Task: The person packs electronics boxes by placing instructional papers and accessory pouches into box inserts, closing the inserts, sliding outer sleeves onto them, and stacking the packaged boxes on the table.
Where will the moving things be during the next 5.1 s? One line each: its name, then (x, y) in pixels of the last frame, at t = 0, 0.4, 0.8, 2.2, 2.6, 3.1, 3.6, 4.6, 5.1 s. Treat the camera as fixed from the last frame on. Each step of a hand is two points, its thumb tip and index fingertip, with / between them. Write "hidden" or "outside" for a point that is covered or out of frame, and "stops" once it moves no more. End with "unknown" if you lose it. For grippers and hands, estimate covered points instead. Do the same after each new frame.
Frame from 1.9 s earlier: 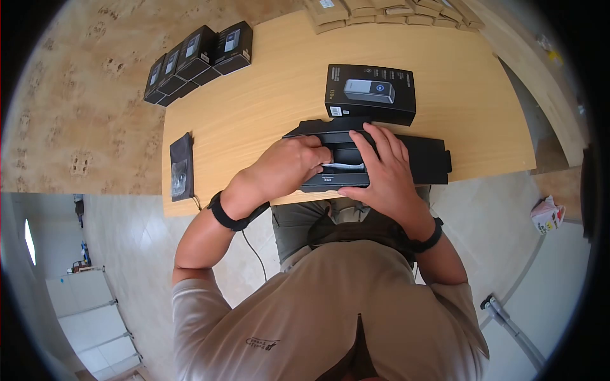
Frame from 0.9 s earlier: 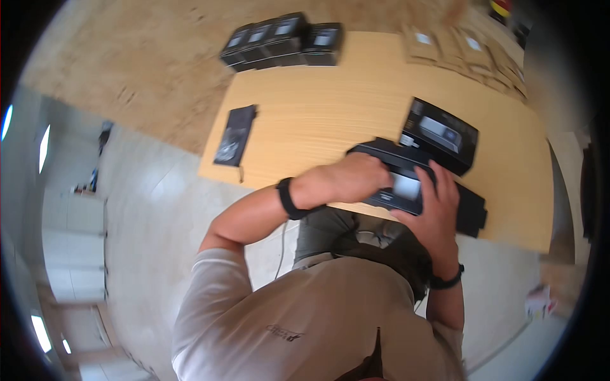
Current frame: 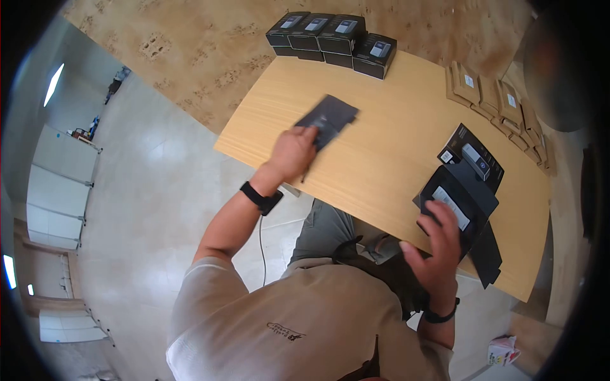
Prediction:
gray drawstring pouch: (324, 124) (337, 139) (336, 137) (373, 169) (390, 175) (395, 179) (417, 180) (418, 229) (450, 261)
small clear accessory bag: (317, 127) (288, 119) (277, 124) (294, 104) (371, 148) hidden hidden hidden hidden
left hand: (313, 146)/(315, 130) (283, 129)/(281, 119) (305, 153)/(309, 145) (293, 116)/(283, 107) (347, 148)/(357, 137) (371, 151)/(399, 117) (389, 182)/(397, 174) (399, 222)/(409, 209) (414, 262)/(448, 238)
right hand: (405, 244)/(421, 218) (358, 227)/(363, 197) (329, 192)/(326, 161) (398, 174)/(397, 163) (397, 176)/(398, 165) (396, 179)/(400, 169) (435, 182)/(441, 146) (419, 225)/(415, 210) (444, 252)/(446, 237)

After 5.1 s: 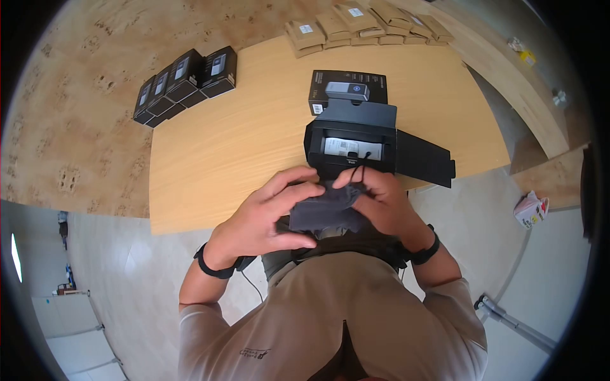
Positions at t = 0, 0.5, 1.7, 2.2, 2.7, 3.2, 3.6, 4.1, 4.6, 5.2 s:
black box insert with hinged lid: (353, 150) (353, 150) (353, 150) (355, 148) (350, 152) (353, 153) (350, 152) (336, 149) (339, 150) (343, 150)
gray drawstring pouch: (326, 210) (356, 146) (355, 146) (350, 146) hidden hidden hidden hidden hidden hidden
left hand: (312, 228)/(322, 187) (336, 157)/(343, 136) (331, 151)/(340, 143) (316, 151)/(320, 141) (323, 160)/(320, 135) (324, 156)/(329, 139) (323, 156)/(314, 131) (305, 168)/(295, 139) (317, 156)/(320, 138) (381, 155)/(390, 141)
right hand: (346, 197)/(336, 183) (374, 156)/(372, 143) (361, 173)/(368, 157) (375, 156)/(372, 149) (387, 146)/(386, 125) (387, 197)/(389, 192) (421, 176)/(435, 153) (367, 178)/(366, 153) (411, 158)/(408, 149) (408, 159)/(397, 168)

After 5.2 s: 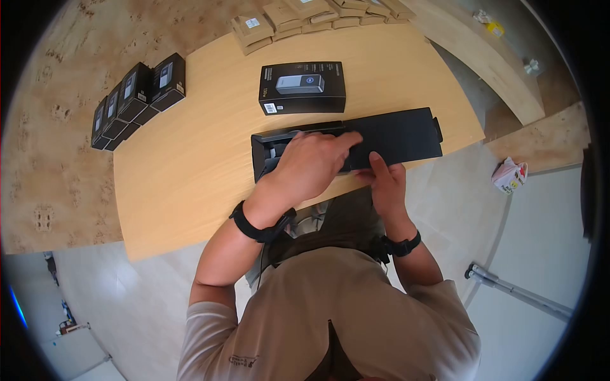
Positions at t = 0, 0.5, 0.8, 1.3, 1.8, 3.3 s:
black box insert with hinged lid: (300, 152) (303, 150) (306, 149) (295, 154) (285, 153) (213, 172)
black printed outer sleeve: (302, 88) (302, 88) (302, 88) (302, 88) (302, 88) (292, 135)
left hand: (342, 152)/(351, 136) (338, 159)/(325, 154) (318, 156)/(320, 135) (278, 175)/(267, 149) (261, 181)/(242, 160) (222, 207)/(192, 184)
right hand: (374, 150)/(363, 161) (371, 152)/(359, 158) (370, 156)/(360, 157) (341, 167)/(341, 142) (327, 174)/(317, 154) (315, 163)/(296, 110)

